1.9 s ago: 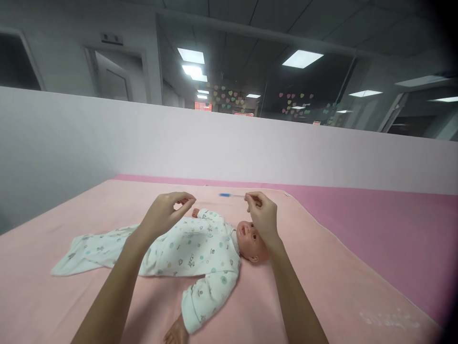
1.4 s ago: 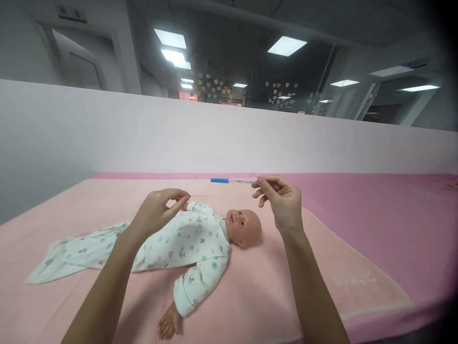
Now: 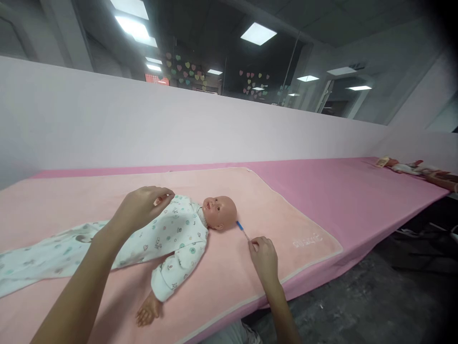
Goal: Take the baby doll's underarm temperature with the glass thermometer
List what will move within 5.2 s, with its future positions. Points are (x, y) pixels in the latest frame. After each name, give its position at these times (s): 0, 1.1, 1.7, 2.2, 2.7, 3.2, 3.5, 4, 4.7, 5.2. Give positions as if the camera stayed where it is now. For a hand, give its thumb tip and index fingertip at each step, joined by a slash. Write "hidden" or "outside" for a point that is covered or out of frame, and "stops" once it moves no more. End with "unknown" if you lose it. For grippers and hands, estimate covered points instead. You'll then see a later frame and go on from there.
doll's white printed sleepsuit: (159, 232) (159, 232) (155, 238) (155, 237) (155, 238) stops
left hand: (173, 198)/(174, 199) (177, 202)/(179, 206) (194, 213)/(195, 217) (193, 211)/(194, 218) (197, 211)/(198, 218) (178, 220)/(182, 220) (176, 218)/(180, 220) (177, 216)/(178, 214) (175, 214)/(174, 214) (175, 215)/(173, 217)
right hand: (253, 242)/(252, 245) (194, 207)/(192, 210) (196, 217)/(195, 217) (197, 218)/(193, 218) (200, 215)/(198, 221) (199, 220)/(196, 222) (191, 223)/(187, 223) (177, 220)/(176, 221) stops

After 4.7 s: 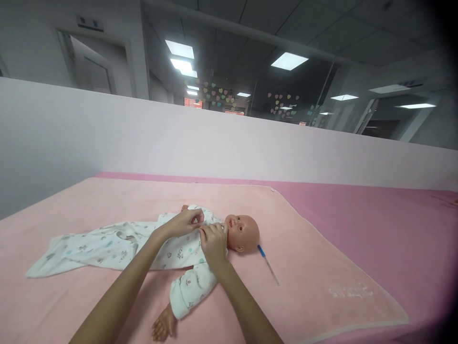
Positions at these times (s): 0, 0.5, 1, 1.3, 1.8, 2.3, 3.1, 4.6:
left hand: (200, 224)/(199, 225) (201, 226)/(198, 227) (175, 232)/(182, 228) (175, 234)/(186, 227) (177, 228)/(186, 224) (182, 228)/(183, 225) stops
right hand: (202, 229)/(201, 233) (202, 229)/(201, 232) (182, 236)/(182, 240) (180, 236)/(180, 235) (183, 235)/(180, 239) (184, 233)/(182, 234) (183, 236)/(180, 239) (184, 234)/(184, 234)

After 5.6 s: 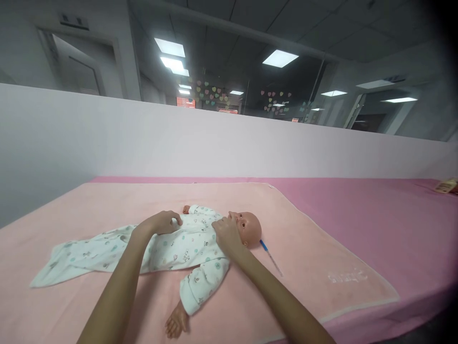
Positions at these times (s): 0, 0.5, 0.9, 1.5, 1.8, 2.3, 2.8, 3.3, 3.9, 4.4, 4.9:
glass thermometer with blue end: (270, 257) (270, 257) (270, 257) (270, 257) (272, 257) (265, 212) (212, 212) hidden hidden hidden hidden
left hand: (173, 230)/(180, 227) (176, 225)/(180, 227) (177, 205)/(179, 204) (187, 203)/(188, 203) (207, 208)/(206, 211) (208, 201)/(207, 203) (209, 200)/(208, 203) stops
right hand: (213, 231)/(213, 230) (223, 224)/(221, 229) (217, 209)/(215, 211) (275, 228)/(273, 229) (279, 267)/(277, 271) (277, 223)/(273, 226) (225, 214)/(223, 218) (222, 208)/(217, 209) (221, 213)/(215, 215) (221, 214)/(217, 215) (221, 210)/(220, 207)

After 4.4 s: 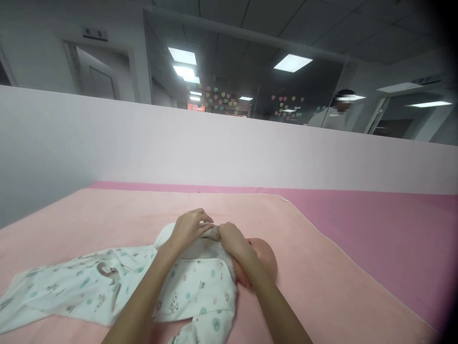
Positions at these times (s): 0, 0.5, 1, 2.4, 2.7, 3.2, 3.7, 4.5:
left hand: (213, 223)/(212, 225) (214, 224)/(212, 227) (180, 246)/(191, 244) unknown
right hand: (225, 237)/(220, 238) (225, 233)/(225, 229) (235, 254)/(232, 262) (220, 277)/(223, 273) (247, 235)/(242, 223) (267, 233)/(246, 239) (264, 233)/(244, 245) (262, 234)/(245, 242)

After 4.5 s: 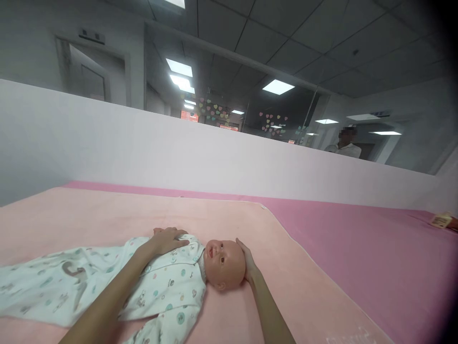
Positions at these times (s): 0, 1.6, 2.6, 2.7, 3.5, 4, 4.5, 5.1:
doll's white printed sleepsuit: (159, 279) (159, 279) (159, 279) (159, 279) (159, 279) (152, 282) (147, 284) (142, 287)
left hand: (189, 241)/(189, 235) (190, 241)/(190, 236) (190, 241)/(189, 236) (190, 241)/(189, 236) (186, 237)/(186, 231) (183, 263)/(189, 247) (177, 233)/(185, 233) (179, 235)/(185, 231)
right hand: (235, 237)/(219, 245) (229, 233)/(216, 234) unknown

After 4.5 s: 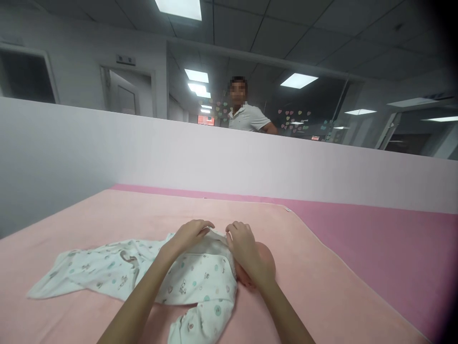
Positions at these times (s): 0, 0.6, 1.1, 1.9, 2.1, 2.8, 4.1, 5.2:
glass thermometer with blue end: hidden hidden hidden (236, 251) (234, 252) (226, 216) (229, 217) (261, 217)
left hand: (209, 230)/(215, 230) (211, 232)/(215, 228) (197, 231)/(201, 234) (175, 247)/(188, 233) (163, 250)/(181, 246) (213, 219)/(218, 216) (204, 225)/(207, 216) (203, 223)/(205, 201)
right hand: (226, 236)/(222, 240) (205, 246)/(207, 237) unknown

